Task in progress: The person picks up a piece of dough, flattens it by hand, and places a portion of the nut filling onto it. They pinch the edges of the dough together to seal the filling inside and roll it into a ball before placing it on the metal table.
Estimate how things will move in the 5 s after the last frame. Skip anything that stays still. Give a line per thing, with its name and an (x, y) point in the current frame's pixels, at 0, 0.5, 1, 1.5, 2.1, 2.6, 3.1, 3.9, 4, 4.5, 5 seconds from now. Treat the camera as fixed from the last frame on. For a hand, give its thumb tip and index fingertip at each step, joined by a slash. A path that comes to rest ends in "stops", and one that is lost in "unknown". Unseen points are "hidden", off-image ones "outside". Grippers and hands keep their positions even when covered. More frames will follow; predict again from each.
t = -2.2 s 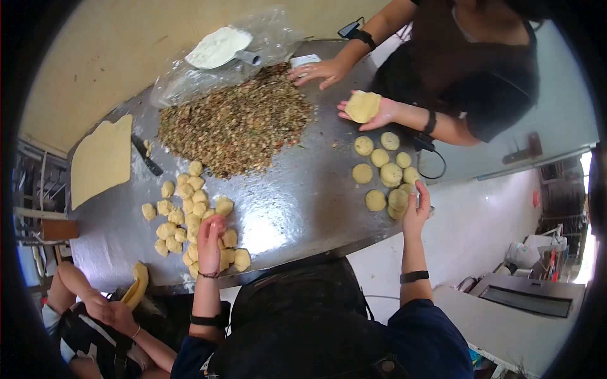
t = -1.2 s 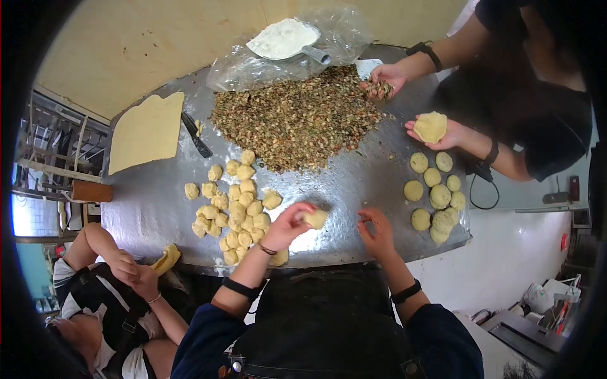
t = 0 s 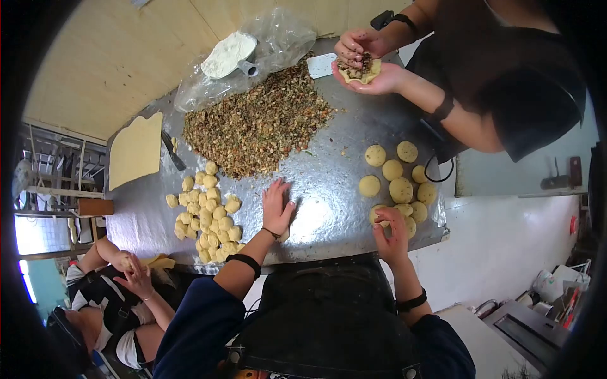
yellow dough piece: (281, 231) (280, 226) (280, 227) (280, 228) (276, 224) (277, 226) (272, 222) (279, 225) stops
left hand: (293, 203)/(288, 184) (305, 197)/(301, 183) (294, 212)/(287, 195) (275, 197)/(267, 184) (259, 207)/(251, 196) (264, 206)/(258, 190) (302, 194)/(298, 179) (269, 188)/(264, 176) (267, 190)/(266, 177) (263, 197)/(263, 185) (260, 206)/(260, 190)
right hand: (377, 225)/(377, 212) (389, 231)/(391, 219) (367, 215)/(365, 203) (370, 210)/(367, 198) (360, 209)/(356, 198) (377, 219)/(375, 207) (400, 232)/(401, 221) (398, 228)/(398, 216) (397, 232)/(397, 220) (401, 229)/(400, 218) (405, 232)/(406, 220)

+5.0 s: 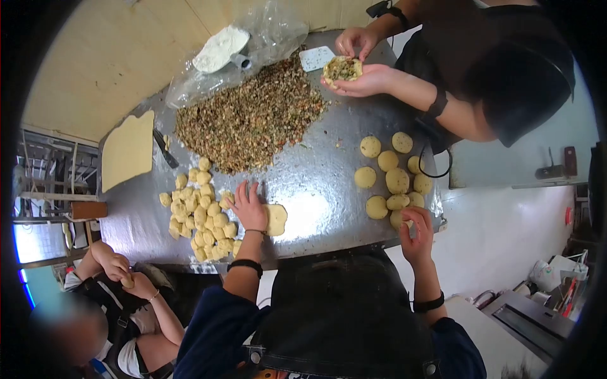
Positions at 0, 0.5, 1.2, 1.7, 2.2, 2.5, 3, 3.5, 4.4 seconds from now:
yellow dough piece: (273, 220) (277, 220) (281, 229) (246, 231) (228, 233) (215, 222) (225, 212) (228, 210) (222, 149)
left hand: (255, 200)/(255, 185) (269, 190)/(264, 178) (274, 225)/(274, 220) (233, 215)/(250, 213) (215, 218)/(235, 211) (207, 212)/(216, 209) (213, 206)/(224, 202) (212, 204)/(226, 198) (219, 146)/(233, 138)
right hand: (404, 222)/(405, 210) (400, 223)/(401, 212) (300, 231)/(294, 211) (251, 229)/(246, 213) (193, 218)/(187, 203) (209, 158)/(204, 143) (217, 156)/(218, 148) (214, 149)/(220, 148) (224, 132)/(222, 137)

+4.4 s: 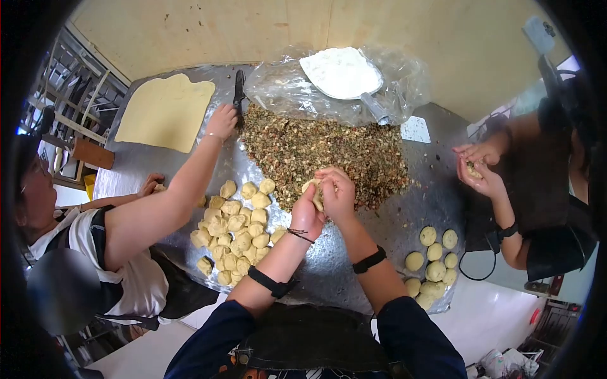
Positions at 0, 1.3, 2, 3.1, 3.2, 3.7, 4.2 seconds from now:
yellow dough piece: (314, 192) (319, 193) (325, 206) hidden hidden (321, 292) (321, 297)
handful of nut filling: (322, 191) (328, 197) (330, 203) hidden hidden hidden hidden
left hand: (308, 185)/(325, 182) (321, 184)/(326, 181) (320, 191)/(329, 189) (329, 248)/(343, 239) (328, 254)/(340, 243) (320, 271)/(339, 268) (307, 270)/(329, 265)
right hand: (329, 178)/(322, 182) (341, 181)/(323, 177) (343, 189)/(331, 179) (330, 267)/(321, 256) (330, 279)/(325, 263) (329, 291)/(321, 282) (331, 291)/(322, 287)

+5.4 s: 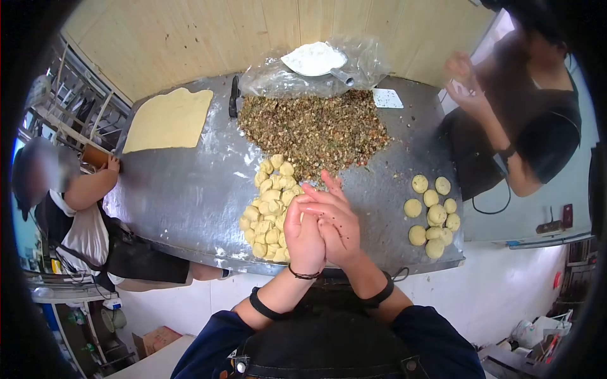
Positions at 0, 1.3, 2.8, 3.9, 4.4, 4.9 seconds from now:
yellow dough piece: (303, 218) (338, 222) (323, 212) hidden (331, 235) (333, 228)
handful of nut filling: hidden (341, 218) (335, 209) hidden (341, 236) (342, 224)
left hand: (310, 208)/(320, 199) (315, 239)/(319, 185) (307, 210)/(320, 201) (309, 225)/(320, 213) (307, 234)/(332, 231) (328, 231)/(324, 206)
right hand: (320, 227)/(309, 203) (336, 217)/(329, 197) (321, 212)/(316, 181) (320, 246)/(317, 198) (332, 223)/(334, 191) (346, 218)/(327, 215)

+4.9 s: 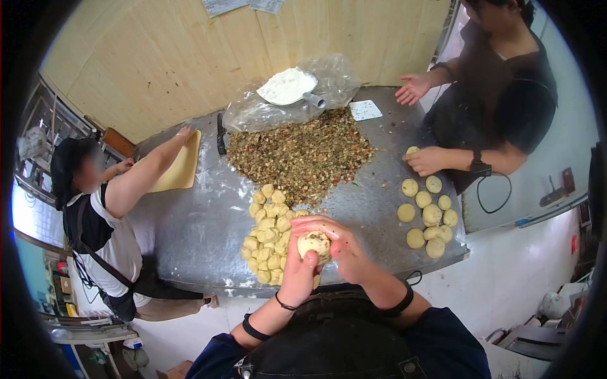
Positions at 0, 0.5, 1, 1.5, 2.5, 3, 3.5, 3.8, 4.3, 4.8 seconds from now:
yellow dough piece: (314, 246) (314, 245) (326, 232) (322, 239) (324, 244) (324, 249) (317, 247) (321, 239) (325, 236) (320, 257)
left hand: (308, 250)/(309, 227) (305, 237)/(315, 225) (307, 228)/(326, 219) (314, 242)/(331, 230) (319, 237)/(332, 220) (312, 239)/(338, 237) (300, 236)/(321, 224) (304, 241)/(327, 235) (311, 237)/(329, 228) (305, 240)/(332, 248)
right hand: (320, 236)/(305, 236) (319, 239)/(302, 229) (330, 218)/(314, 217) (327, 227)/(312, 225) (325, 230)/(309, 234) (328, 239)/(312, 229) (314, 246)/(307, 229) (321, 228)/(313, 203) (335, 224)/(314, 221) (318, 250)/(311, 244)

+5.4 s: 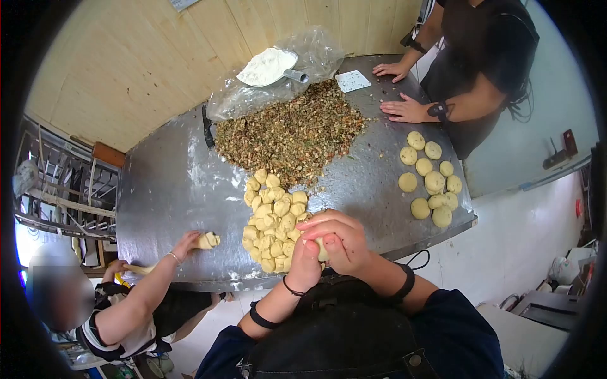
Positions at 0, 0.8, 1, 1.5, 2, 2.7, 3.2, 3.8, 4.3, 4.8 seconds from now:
yellow dough piece: (321, 248) (321, 228) (329, 250) (321, 249) (319, 237) (333, 234) (349, 233) (369, 212) hidden hidden
left hand: (307, 244)/(334, 223) (309, 233)/(323, 210) (315, 235)/(333, 219) (302, 225)/(322, 214) (279, 216)/(318, 203) (335, 241)/(342, 215) (335, 221)/(358, 225) (303, 214)/(325, 219) (293, 210)/(317, 215) (295, 206)/(317, 211)
right hand: (325, 240)/(305, 226) (343, 215)/(321, 200) (330, 242)/(308, 232) (318, 230)/(301, 218) (311, 245)/(300, 217) (346, 224)/(325, 221) (355, 220)/(337, 211) (364, 214)/(364, 193) (349, 206)/(347, 185) (351, 203)/(349, 182)

